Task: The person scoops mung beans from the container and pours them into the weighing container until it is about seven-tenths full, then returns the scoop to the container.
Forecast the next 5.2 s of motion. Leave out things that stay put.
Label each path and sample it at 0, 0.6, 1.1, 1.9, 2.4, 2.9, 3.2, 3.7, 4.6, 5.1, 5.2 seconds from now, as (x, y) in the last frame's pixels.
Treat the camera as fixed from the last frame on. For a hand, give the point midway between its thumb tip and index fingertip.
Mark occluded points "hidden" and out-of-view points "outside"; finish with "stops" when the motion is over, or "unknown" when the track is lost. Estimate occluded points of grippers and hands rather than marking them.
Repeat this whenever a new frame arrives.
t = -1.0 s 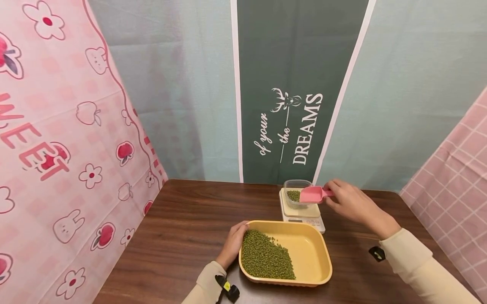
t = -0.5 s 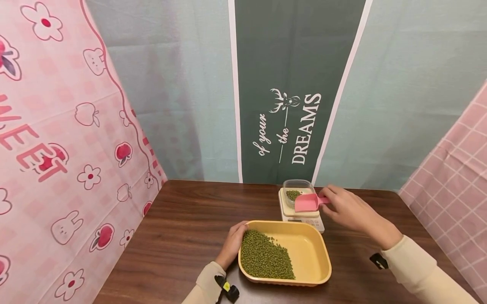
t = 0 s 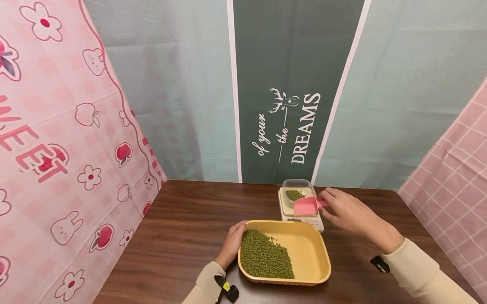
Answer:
pink plastic scoop: (308, 206) (307, 213) (308, 218) (307, 232) (306, 236) (304, 239) (303, 240) (301, 241) (295, 241) stops
right hand: (327, 208) (327, 216) (328, 221) (323, 232) (323, 236) (320, 239) (320, 240) (319, 241) (312, 243) stops

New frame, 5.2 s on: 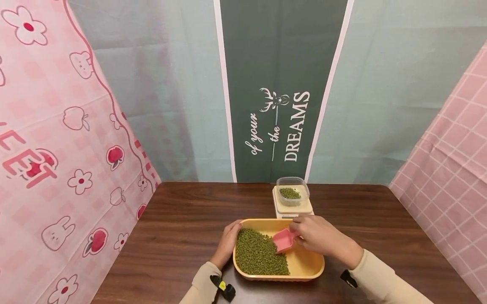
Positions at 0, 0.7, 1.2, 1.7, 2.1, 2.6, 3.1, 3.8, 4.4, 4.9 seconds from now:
pink plastic scoop: (285, 240) (280, 240) (278, 241) (276, 241) (274, 242) (271, 242) (270, 241) (269, 241) stops
right hand: (302, 239) (297, 239) (295, 240) (292, 241) (290, 243) (285, 245) stops

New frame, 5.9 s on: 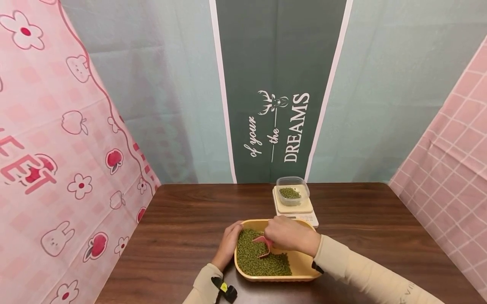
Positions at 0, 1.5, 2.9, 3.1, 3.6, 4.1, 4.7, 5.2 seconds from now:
pink plastic scoop: (265, 243) (265, 240) (281, 228) (283, 226) (289, 223) (293, 218) (296, 210) (300, 203)
right hand: (280, 246) (287, 242) (305, 230) (307, 228) (315, 226) (321, 220) (324, 213) (326, 207)

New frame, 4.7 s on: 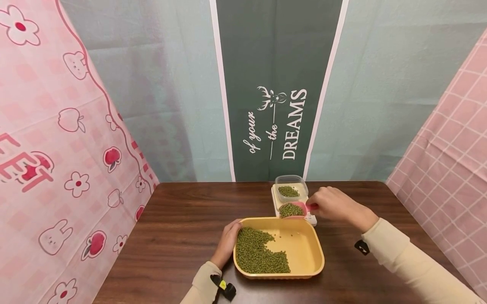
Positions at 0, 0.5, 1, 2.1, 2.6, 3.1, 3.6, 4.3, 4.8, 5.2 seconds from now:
pink plastic scoop: (294, 209) (298, 203) (304, 195) (306, 187) stops
right hand: (322, 212) (325, 206) (327, 199) (329, 193) (328, 190) (327, 189) (325, 187) (325, 184) (325, 183) (326, 187)

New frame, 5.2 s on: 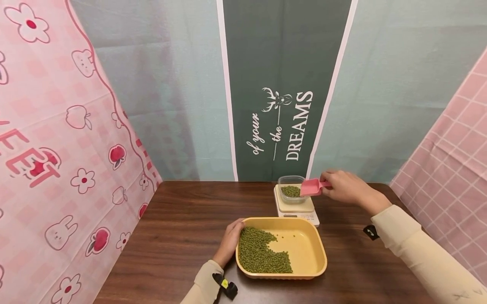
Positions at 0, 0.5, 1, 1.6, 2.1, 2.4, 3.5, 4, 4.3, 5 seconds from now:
pink plastic scoop: (312, 187) (306, 194) (301, 204) (298, 222) (300, 235) (300, 240) (294, 248) (289, 249) (286, 249) (281, 248)
right hand: (330, 190) (326, 197) (320, 208) (318, 226) (322, 238) (322, 242) (315, 250) (309, 251) (306, 251) (297, 249)

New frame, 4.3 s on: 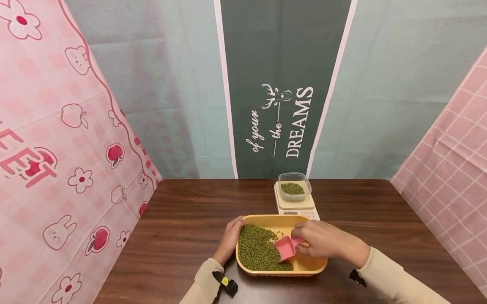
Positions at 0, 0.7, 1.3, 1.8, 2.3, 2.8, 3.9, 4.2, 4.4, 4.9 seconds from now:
pink plastic scoop: (286, 247) (281, 246) (277, 246) (274, 247) (271, 246) (269, 247) (264, 249) stops
right hand: (306, 249) (298, 247) (294, 248) (291, 249) (286, 250) (284, 252) (276, 255) stops

